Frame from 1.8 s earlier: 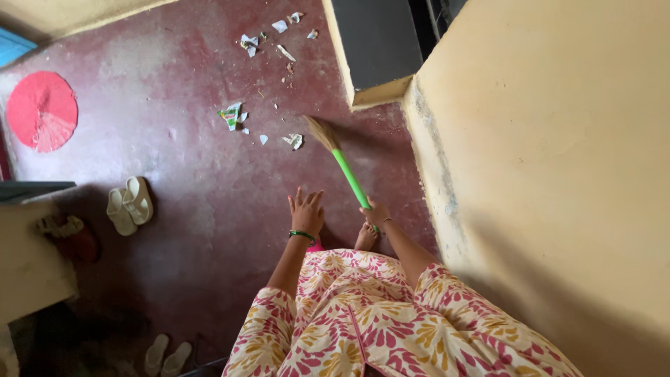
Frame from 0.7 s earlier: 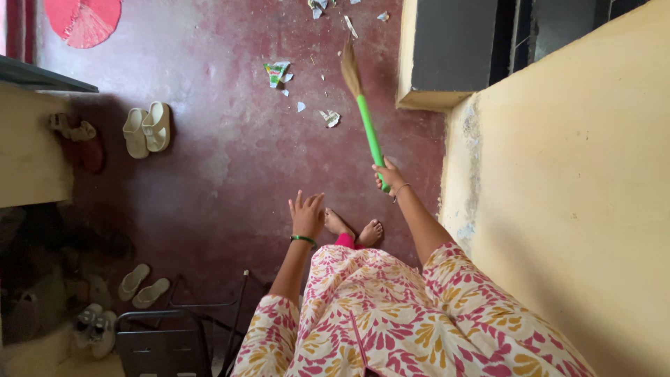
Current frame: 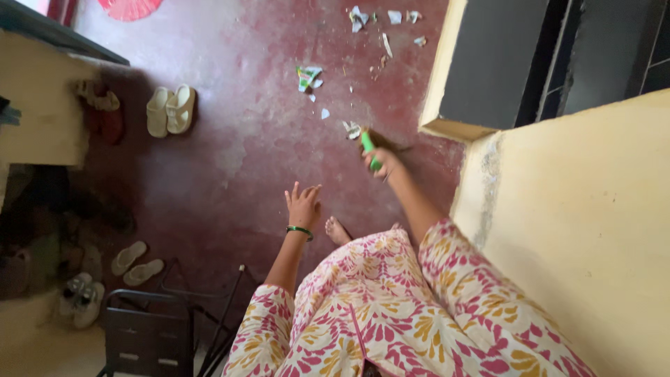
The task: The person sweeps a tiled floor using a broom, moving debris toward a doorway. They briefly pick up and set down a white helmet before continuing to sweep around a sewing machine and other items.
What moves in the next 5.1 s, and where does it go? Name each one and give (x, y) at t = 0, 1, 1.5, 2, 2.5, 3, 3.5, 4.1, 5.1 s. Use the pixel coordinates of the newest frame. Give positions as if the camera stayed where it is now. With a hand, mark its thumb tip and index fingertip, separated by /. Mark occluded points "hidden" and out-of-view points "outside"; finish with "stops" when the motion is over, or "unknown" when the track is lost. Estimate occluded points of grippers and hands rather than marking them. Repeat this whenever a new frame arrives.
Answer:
grass broom with green handle: (367, 141) (428, 139) (368, 183) (411, 176) (356, 266) (387, 209) (378, 296) (371, 204) (333, 243)
left hand: (318, 203)/(319, 185) (379, 201)/(374, 185) (381, 221)/(370, 204) (365, 254)/(354, 242) (347, 298)/(325, 290) (340, 329)/(318, 323) (337, 331)/(317, 325) (337, 337)/(317, 330) (353, 335)/(330, 330)
right hand: (359, 152)/(363, 152) (480, 156)/(472, 145) (441, 211)/(431, 192) (463, 193)/(459, 181) (428, 263)/(427, 259) (431, 234)/(428, 220) (432, 269)/(421, 264) (430, 243)/(424, 224) (410, 249)/(393, 234)

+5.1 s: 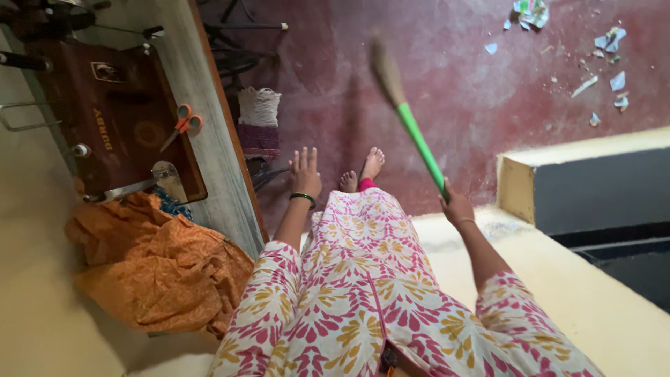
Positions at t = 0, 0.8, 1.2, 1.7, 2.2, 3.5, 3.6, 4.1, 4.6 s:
grass broom with green handle: (405, 113) (315, 129) (345, 100) (382, 133) (406, 163) (299, 191) (299, 181) (301, 186) (298, 212)
left hand: (318, 174)/(312, 148) (339, 151)/(333, 132) (343, 141)/(337, 121) (376, 123)/(360, 106) (407, 157)/(387, 156) (355, 186)/(344, 192) (355, 186)/(344, 192) (351, 184)/(338, 189) (368, 191)/(356, 199)
right hand: (435, 192)/(442, 170) (383, 140)/(391, 138) (407, 146)/(419, 149) (461, 134)/(471, 130) (473, 145)/(479, 137) (351, 167)/(355, 163) (355, 171)/(358, 166) (351, 159)/(353, 155) (342, 177)/(336, 170)

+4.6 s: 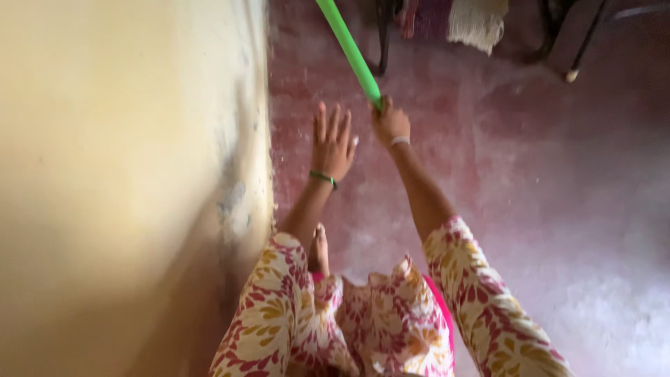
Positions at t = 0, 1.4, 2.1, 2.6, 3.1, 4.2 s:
grass broom with green handle: (329, 8) (409, 194) (425, 160) (439, 105) (429, 123) (435, 51)
left hand: (356, 138)/(347, 111) (385, 176)/(387, 142) (405, 174)/(414, 142) (408, 179)/(421, 148) (402, 176)/(414, 146) (372, 171)/(385, 148)
right hand: (373, 108)/(384, 102) (439, 294)/(444, 299) (442, 261)/(436, 270) (452, 196)/(455, 204) (434, 213)/(437, 222) (434, 136)/(429, 147)

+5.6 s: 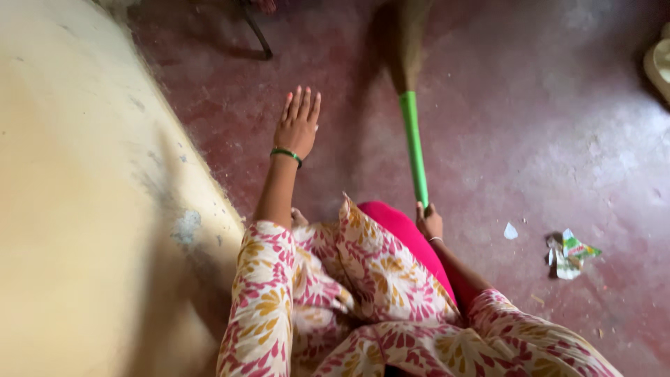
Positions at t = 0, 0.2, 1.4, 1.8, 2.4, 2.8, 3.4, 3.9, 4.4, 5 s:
grass broom with green handle: (407, 102) (337, 145) (470, 170) (332, 145) (351, 145) (443, 126) (398, 99) (349, 102) (335, 90) (344, 102)
left hand: (317, 124)/(318, 93) (328, 131)/(326, 98) (332, 142)/(331, 110) (325, 141)/(321, 111) (317, 141)/(311, 111) (326, 144)/(324, 113) (323, 139)/(318, 108) (332, 137)/(329, 107) (320, 139)/(314, 109) (326, 139)/(322, 107)
right hand: (416, 197)/(423, 205) (408, 213)/(416, 213) (479, 268)/(485, 278) (411, 220)/(416, 213) (422, 214)/(426, 220) (464, 234)/(464, 238) (424, 185)/(422, 197) (413, 187)/(416, 198) (401, 161)/(404, 173) (402, 180)/(406, 191)

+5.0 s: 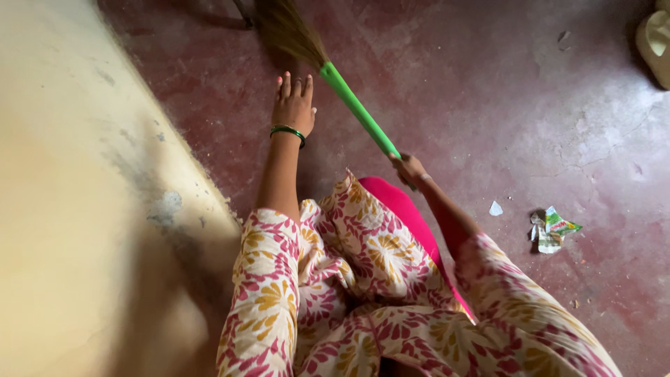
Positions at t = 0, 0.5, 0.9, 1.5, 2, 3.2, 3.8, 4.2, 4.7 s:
grass broom with green handle: (331, 73) (414, 74) (456, 62) (539, 69) (356, 36) outside outside outside outside
left hand: (313, 110)/(308, 75) (338, 88)/(339, 59) (388, 36)/(391, 4) outside outside outside outside outside outside
right hand: (391, 155)/(395, 167) (426, 166)/(427, 174) (450, 176)/(452, 189) (517, 171)/(495, 211) (449, 157)/(465, 166) outside outside outside unknown

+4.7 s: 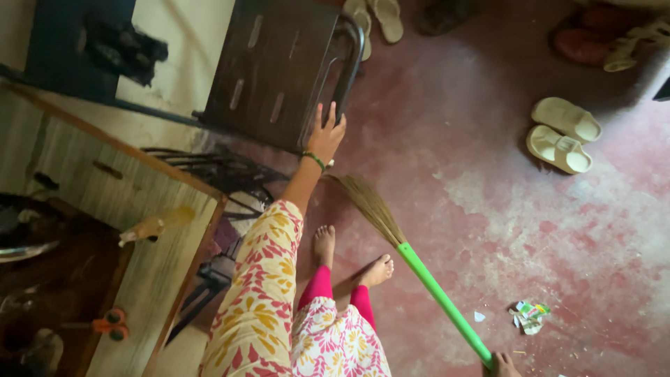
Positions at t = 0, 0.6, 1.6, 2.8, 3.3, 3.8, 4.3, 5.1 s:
grass broom with green handle: (356, 222) (288, 174) (413, 232) (411, 198) (361, 57) (389, 105) (458, 173) (508, 285)
left hand: (335, 145)/(342, 122) (339, 138)/(339, 128) (324, 152)/(327, 142) (319, 189)/(322, 145) (323, 196)/(328, 147) (320, 195)/(329, 152) (354, 184)/(343, 144) (400, 242)/(408, 201)

